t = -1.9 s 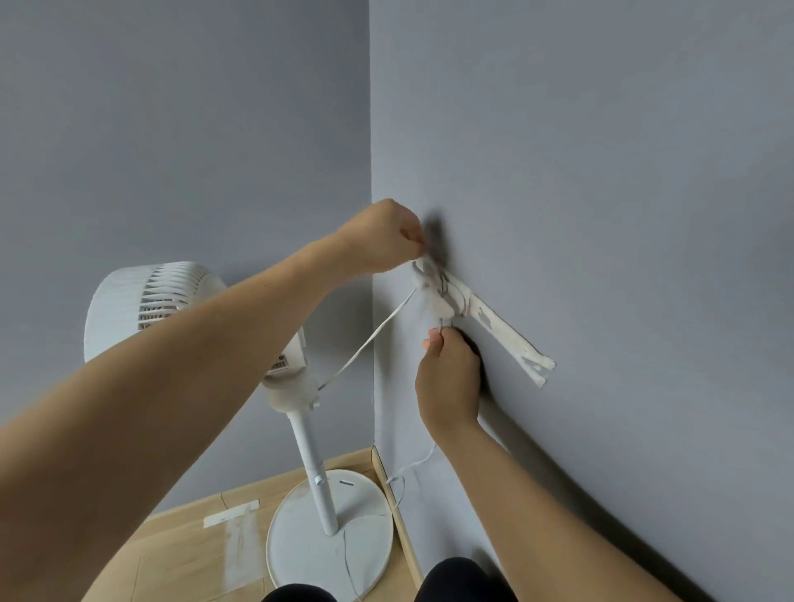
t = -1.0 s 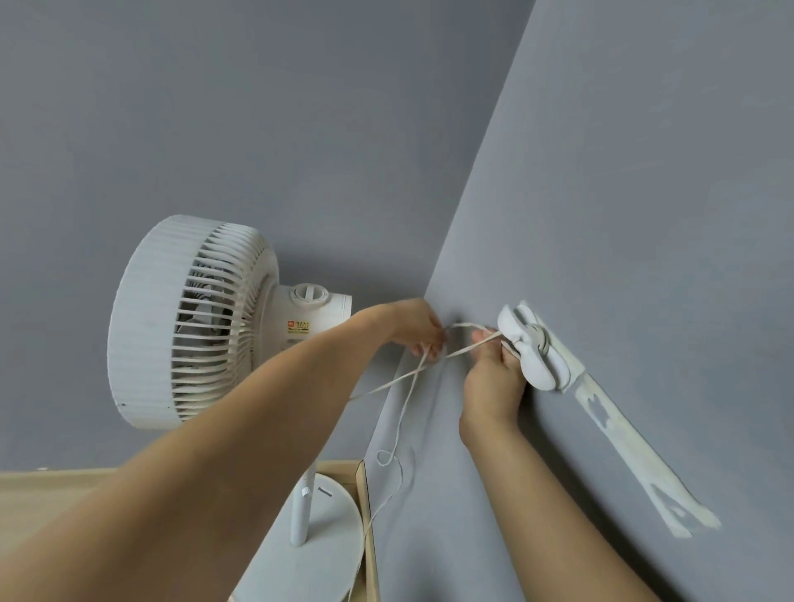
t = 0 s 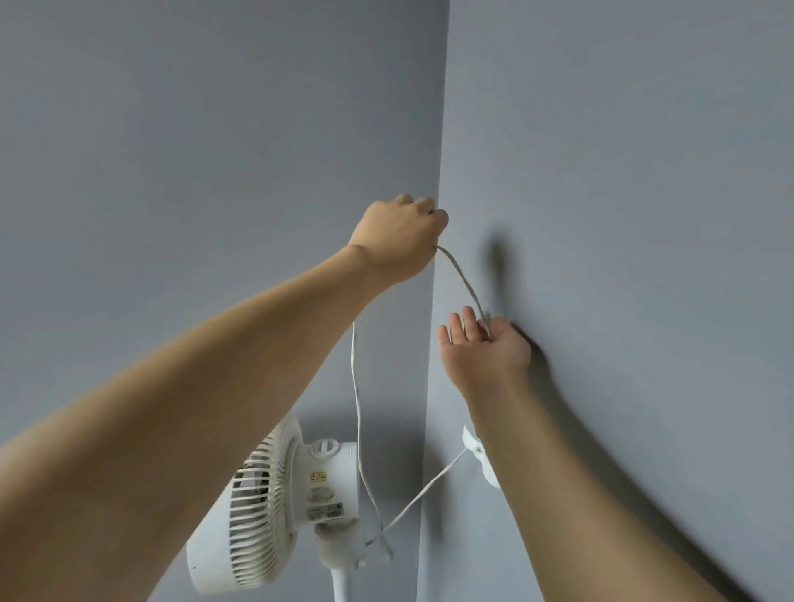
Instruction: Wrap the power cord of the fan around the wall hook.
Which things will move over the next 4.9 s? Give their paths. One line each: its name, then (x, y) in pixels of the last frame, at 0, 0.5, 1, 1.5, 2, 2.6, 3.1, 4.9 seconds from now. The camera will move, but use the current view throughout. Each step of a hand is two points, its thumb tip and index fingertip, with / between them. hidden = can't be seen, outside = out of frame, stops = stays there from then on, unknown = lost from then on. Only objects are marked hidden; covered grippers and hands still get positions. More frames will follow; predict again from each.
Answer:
white fan power cord: (449, 257) (456, 358) (500, 548) (554, 533) (516, 536) (451, 589) (446, 581) (407, 389)
left hand: (430, 228)/(425, 230) (429, 381)/(454, 375) (484, 417)/(493, 410) (483, 439)/(487, 434) (489, 444)/(485, 444) (391, 503)/(391, 516) (368, 545)/(372, 541) (360, 216)/(384, 237)
right hand: (487, 320)/(469, 307) (552, 329)/(546, 322) (583, 417)/(557, 427) (570, 594)/outside (512, 547)/(500, 554) (491, 518)/(479, 504) (494, 515)/(479, 497) (469, 491)/(436, 493)

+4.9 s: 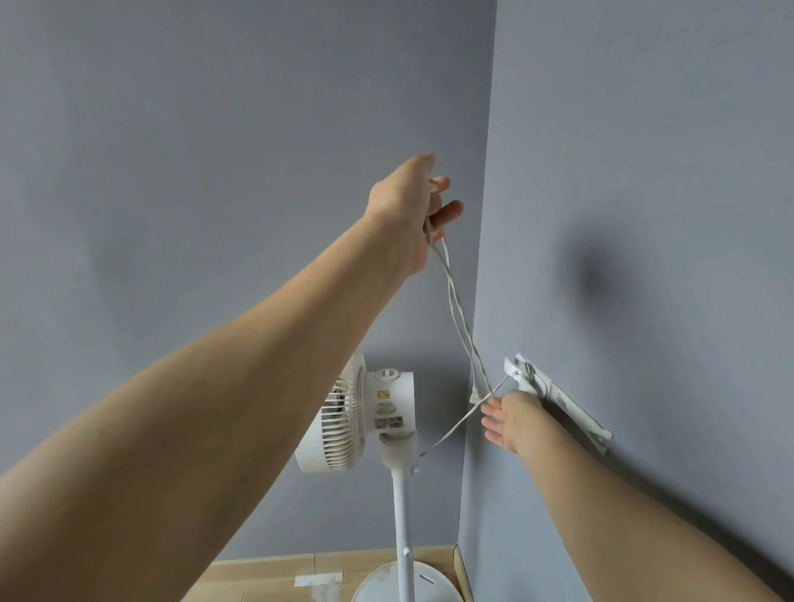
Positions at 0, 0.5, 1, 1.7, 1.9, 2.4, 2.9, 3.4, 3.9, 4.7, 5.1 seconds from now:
white fan power cord: (459, 310) (446, 343) (491, 487) (484, 429) (480, 420) (485, 381) (518, 318) (524, 226) (528, 203) (525, 384) (557, 377)
left hand: (429, 170)/(446, 184) (448, 216)/(462, 236) (435, 401)/(446, 409) (444, 426)/(447, 433) (449, 401)/(460, 404) (485, 402)/(487, 408) (505, 307)/(496, 308) (494, 181)/(500, 186) (513, 121)/(477, 115) (501, 339)/(512, 342) (484, 376)/(507, 384)

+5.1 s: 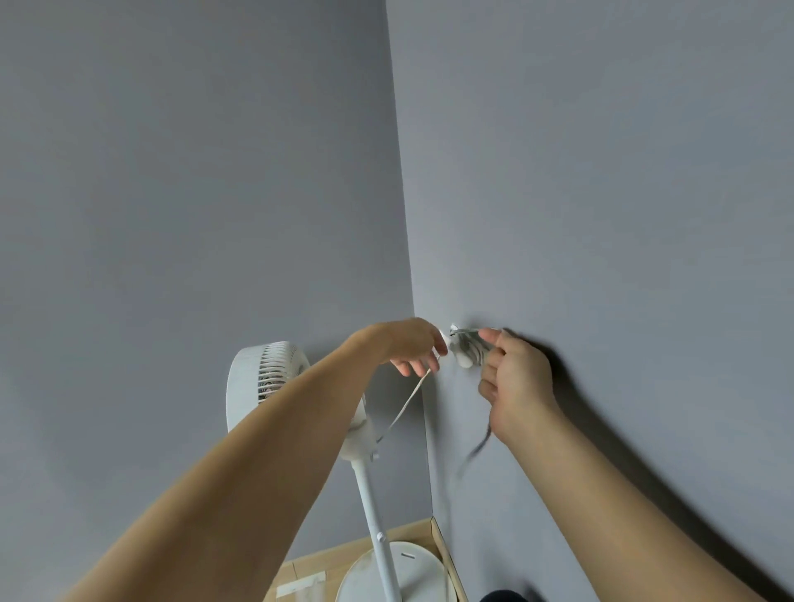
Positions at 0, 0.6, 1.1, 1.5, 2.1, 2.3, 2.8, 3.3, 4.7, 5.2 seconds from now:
white fan power cord: (478, 341) (486, 348) (477, 363) (468, 375) (443, 383) (437, 369) (437, 357) (443, 311) (490, 349) (474, 374)
left hand: (418, 352)/(442, 356) (448, 337)/(450, 338) (456, 335)/(450, 337) (456, 339)/(449, 341) (408, 342)/(415, 348) (403, 377)/(424, 382) (431, 367)/(436, 378) (432, 296)/(432, 298) (466, 334)/(456, 349) (470, 333)/(454, 340)
right hand: (488, 340)/(483, 336) (489, 380)/(470, 376) (482, 379)/(462, 380) (470, 387)/(457, 398) (452, 372)/(443, 377) (450, 353)/(442, 352) (453, 349)/(449, 345) (422, 368)/(414, 373) (513, 371)/(511, 388) (473, 400)/(465, 413)

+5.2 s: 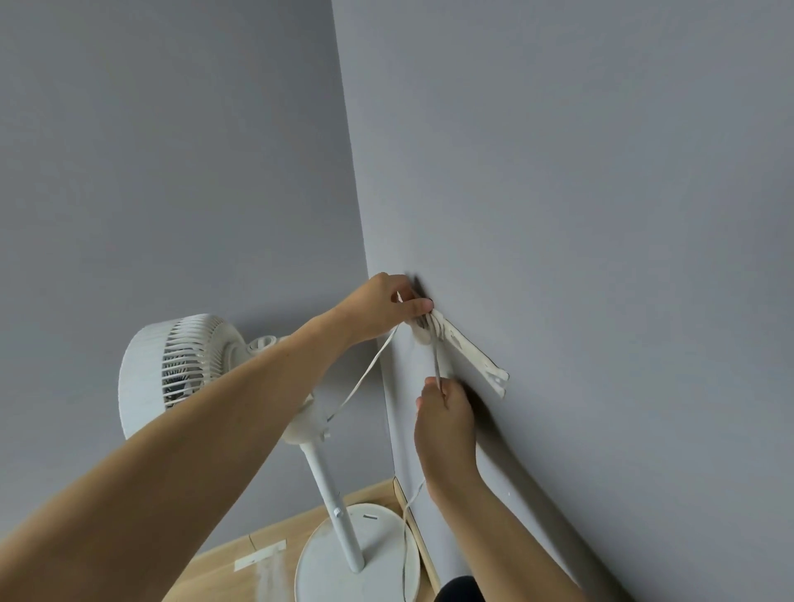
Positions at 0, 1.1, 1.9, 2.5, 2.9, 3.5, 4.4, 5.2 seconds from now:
white fan power cord: (434, 354) (392, 324) (409, 243) (424, 233) (439, 301) (442, 355) (423, 325) (395, 302)
left hand: (429, 302)/(411, 311) (379, 350)/(395, 352) (386, 199)/(395, 202) (432, 186)/(420, 199) (417, 283)/(405, 302) (431, 315)/(421, 318) (344, 333)/(366, 336) (365, 303)/(365, 314)
right hand: (433, 385)/(423, 402) (400, 321)/(392, 307) (359, 330)/(347, 297) (369, 267)/(334, 261) (483, 310)/(440, 321) (441, 384)/(426, 398) (419, 362)/(406, 364) (396, 357)/(387, 360)

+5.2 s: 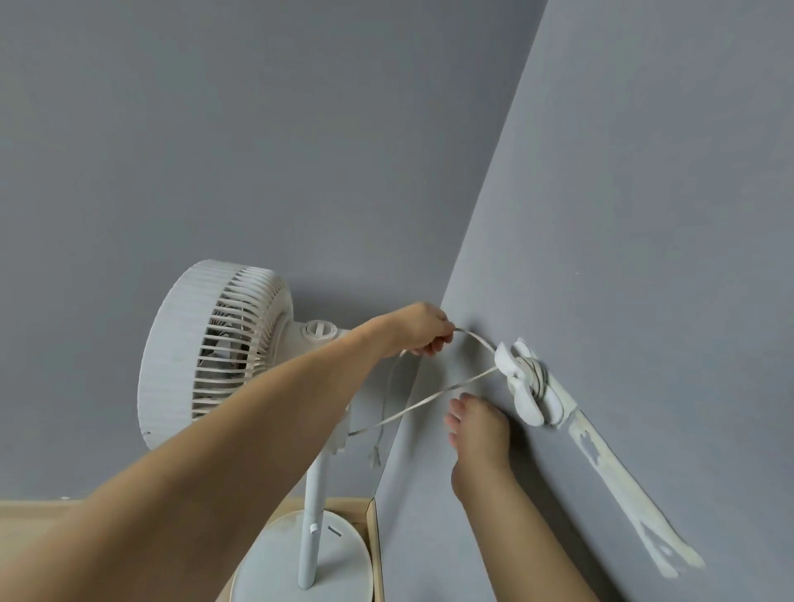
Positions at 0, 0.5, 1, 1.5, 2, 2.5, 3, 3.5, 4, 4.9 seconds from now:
white fan power cord: (484, 344) (568, 336) (622, 407) (628, 478) (532, 428) (519, 381) (481, 367) (526, 363) (563, 399) (559, 421)
left hand: (447, 329)/(445, 344) (584, 283)/(580, 296) (631, 348)/(623, 366) (560, 390)/(550, 391) (547, 395)/(547, 381) (419, 352)/(435, 358) (447, 375)/(445, 386) (510, 278)/(502, 293) (564, 365)/(555, 370) (538, 372)/(533, 372)
right hand: (463, 407)/(448, 404) (452, 359)/(457, 323) (614, 409)/(591, 459) (610, 566)/(584, 599) (510, 468)/(493, 464) (487, 402)/(470, 408) (494, 375)/(491, 357) (443, 407)/(434, 395) (549, 446)/(516, 444) (547, 497)/(519, 474)

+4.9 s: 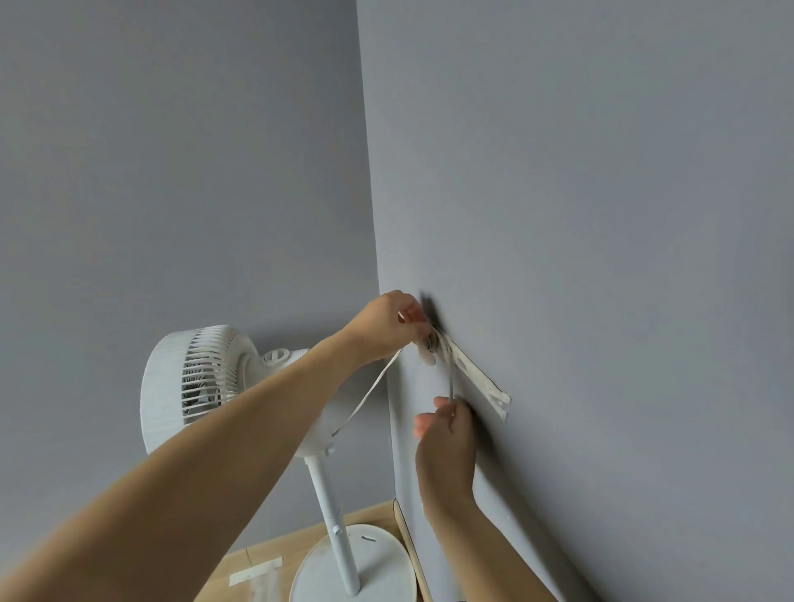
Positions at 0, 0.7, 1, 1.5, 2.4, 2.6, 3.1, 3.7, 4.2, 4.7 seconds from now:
white fan power cord: (444, 354) (447, 347) (441, 358) (438, 350) (442, 335) (432, 333) (424, 335) (445, 353) (438, 348) (434, 355)
left hand: (426, 327)/(422, 328) (438, 320)/(421, 326) (432, 330)/(419, 329) (432, 321)/(416, 324) (383, 332)/(382, 340) (377, 290)/(377, 298) (421, 305)/(426, 319) (431, 333)/(440, 350) (433, 326)/(413, 324) (436, 330)/(420, 321)
right hand: (449, 408)/(429, 400) (428, 394)/(409, 389) (423, 419)/(405, 414) (423, 377)/(409, 377) (410, 337)/(410, 335) (392, 356)/(380, 359) (403, 372)/(384, 367) (455, 364)/(428, 368) (450, 386)/(428, 391) (437, 398)/(418, 399)

